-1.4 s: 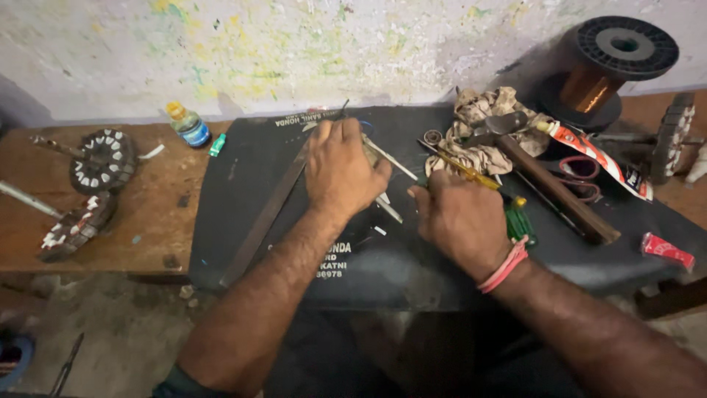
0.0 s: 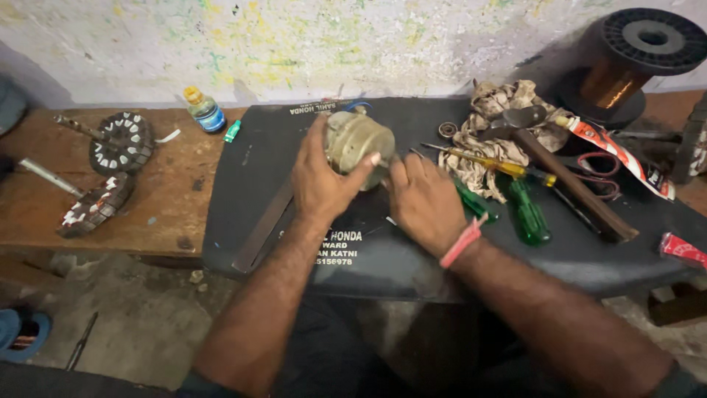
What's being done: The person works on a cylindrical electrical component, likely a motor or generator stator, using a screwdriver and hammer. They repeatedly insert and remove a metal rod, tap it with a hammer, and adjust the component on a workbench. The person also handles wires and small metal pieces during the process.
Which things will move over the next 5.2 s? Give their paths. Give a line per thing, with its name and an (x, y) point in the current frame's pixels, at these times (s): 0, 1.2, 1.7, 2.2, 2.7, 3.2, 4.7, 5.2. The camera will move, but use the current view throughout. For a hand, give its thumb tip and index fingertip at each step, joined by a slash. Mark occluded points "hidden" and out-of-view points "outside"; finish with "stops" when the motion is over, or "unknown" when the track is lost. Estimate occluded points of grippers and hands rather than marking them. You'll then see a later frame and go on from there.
cylindrical metal motor with shaft: (360, 147) (356, 149) (344, 140) (349, 143) (349, 138) (351, 143) (372, 147) (375, 156)
hammer with wooden handle: (561, 174) (561, 174) (561, 174) (561, 174) (561, 174) (561, 174) (568, 158) (499, 195)
left hand: (372, 160)/(322, 113) (366, 156)/(315, 117) (342, 135)/(306, 108) (347, 138)/(311, 109) (347, 137)/(311, 109) (344, 136)/(311, 106) (355, 182)/(365, 101) (403, 123)/(362, 107)
right hand: (387, 188)/(394, 172) (455, 113)/(444, 93) (418, 202)/(432, 196) (415, 199)/(433, 192) (420, 187)/(430, 183) (422, 184)/(429, 179) (549, 168)/(539, 174) (480, 194)/(482, 199)

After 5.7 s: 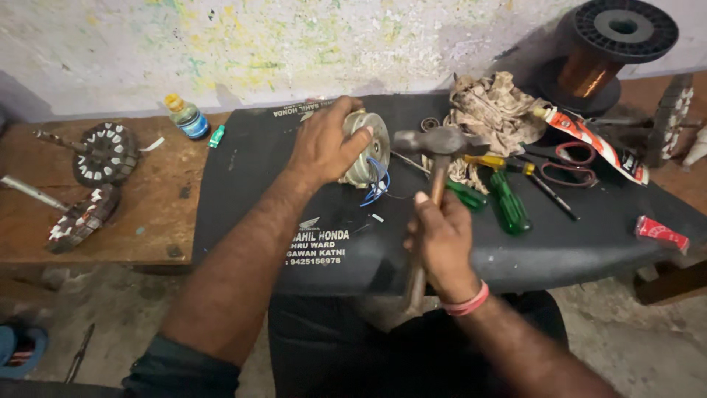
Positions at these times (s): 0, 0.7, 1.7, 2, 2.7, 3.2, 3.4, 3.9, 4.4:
cylindrical metal motor with shaft: (360, 149) (359, 151) (359, 152) (356, 150) (357, 155) (348, 154) (348, 152) (350, 146) (341, 132)
hammer with wooden handle: (434, 199) (419, 202) (429, 194) (409, 201) (420, 198) (494, 159) (523, 166) stops
left hand: (366, 134)/(357, 107) (365, 132)/(357, 107) (354, 125)/(351, 110) (348, 123)/(350, 107) (345, 123)/(346, 109) (368, 125)/(352, 109) (355, 103)/(323, 135) (357, 176)/(339, 103) (346, 122)/(305, 98)
right hand: (419, 196)/(420, 206) (401, 200)/(403, 208) (416, 190)/(418, 198) (392, 200)/(398, 207) (405, 188)/(407, 194) (484, 160)/(493, 132) (506, 162)/(518, 146) (378, 211)/(385, 200) (382, 161)/(381, 146)

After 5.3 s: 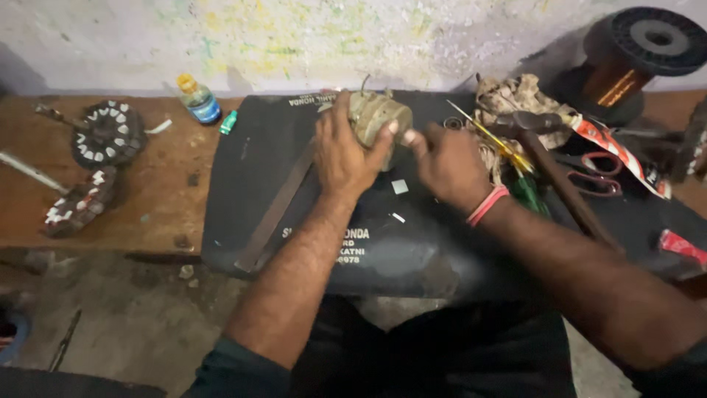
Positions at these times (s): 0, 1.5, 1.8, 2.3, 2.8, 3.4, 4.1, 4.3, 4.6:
left hand: (392, 130)/(341, 92) (391, 131)/(344, 92) (412, 156)/(418, 121) (431, 192)/(428, 186) (434, 189)/(429, 183) (431, 180)/(424, 179) (432, 180)/(424, 179) (441, 175)/(438, 169) (429, 181)/(419, 181)
right hand: (408, 137)/(423, 148) (427, 148)/(431, 178) (430, 179)/(437, 175) (478, 164)/(480, 158) stops

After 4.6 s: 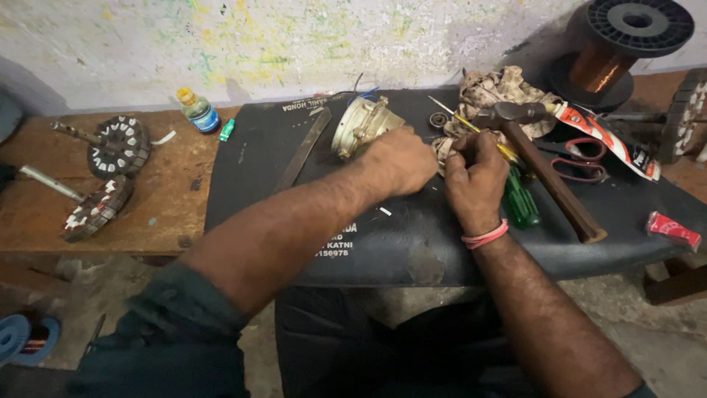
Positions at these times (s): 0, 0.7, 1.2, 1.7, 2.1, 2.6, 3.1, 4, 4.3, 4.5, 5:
cylindrical metal motor with shaft: (366, 130) (361, 135) (349, 129) (348, 136) (345, 135) (358, 137) (361, 131) (356, 126) stops
hammer with wooden handle: (541, 167) (543, 161) (521, 142) (433, 176) (450, 182) (538, 159) (529, 162) stops
left hand: (417, 172)/(408, 173) (401, 134)/(387, 99) (364, 114)/(348, 94) (363, 118)/(344, 96) (360, 113)/(344, 95) (386, 137)/(371, 100) (383, 149)/(337, 99) (375, 135)/(328, 97) stops
right hand: (458, 151)/(462, 148) (511, 144)/(533, 119) (506, 140)/(534, 99) (422, 171)/(437, 135) (438, 172)/(448, 143) (517, 142)/(517, 124) (389, 174)/(397, 162) (385, 155)/(404, 157) (387, 153)/(412, 165) (395, 165)/(411, 166) (397, 164)/(412, 161)

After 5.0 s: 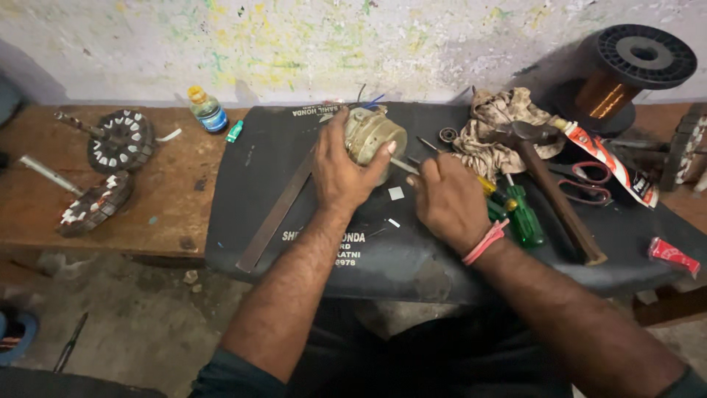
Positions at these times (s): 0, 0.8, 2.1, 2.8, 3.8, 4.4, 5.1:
cylindrical metal motor with shaft: (373, 139) (372, 141) (364, 142) (361, 142) (388, 145) (389, 149) (395, 156)
left hand: (389, 147)/(345, 109) (386, 145)/(339, 108) (383, 142)/(338, 105) (361, 133)/(327, 113) (409, 166)/(372, 113) (358, 170)/(377, 107) (347, 162)/(353, 153)
right hand: (412, 179)/(427, 177) (414, 165)/(420, 171) (422, 152)/(419, 192) (494, 268)/(467, 279) (482, 203)/(456, 236) (459, 151)/(461, 144) (410, 190)/(432, 180)

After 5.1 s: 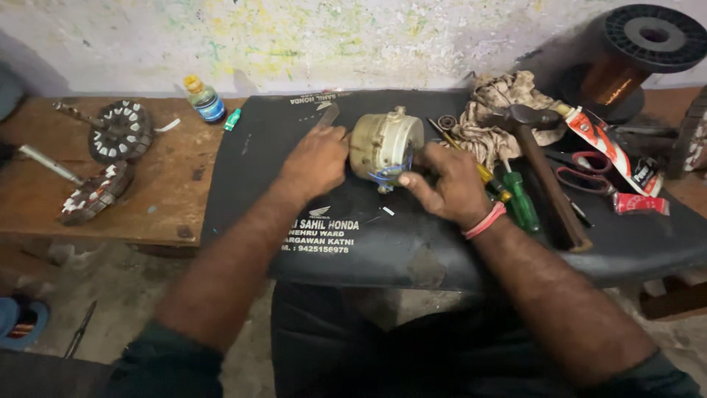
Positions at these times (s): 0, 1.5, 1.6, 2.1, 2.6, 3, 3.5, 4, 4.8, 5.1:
thin dark metal rod: (577, 209) (577, 209) (577, 209) (577, 209) (577, 209) (577, 209) (577, 209) (577, 209) (514, 116) (491, 80)
left hand: (339, 154)/(345, 146) (333, 171)/(340, 158) (329, 174)/(338, 162) (332, 171)/(340, 157) (328, 160)/(332, 134) (366, 165)/(345, 118) (390, 197)/(350, 132) (390, 174)/(339, 116) (464, 136)/(477, 114) (466, 106)/(467, 114)
right hand: (399, 180)/(421, 169) (397, 206)/(412, 122) (400, 203)/(411, 121) (395, 203)/(413, 120) (395, 205)/(415, 118) (378, 180)/(404, 105) (552, 192)/(557, 183) (585, 222)/(596, 216) (588, 98)/(592, 101) (517, 155)/(534, 130)

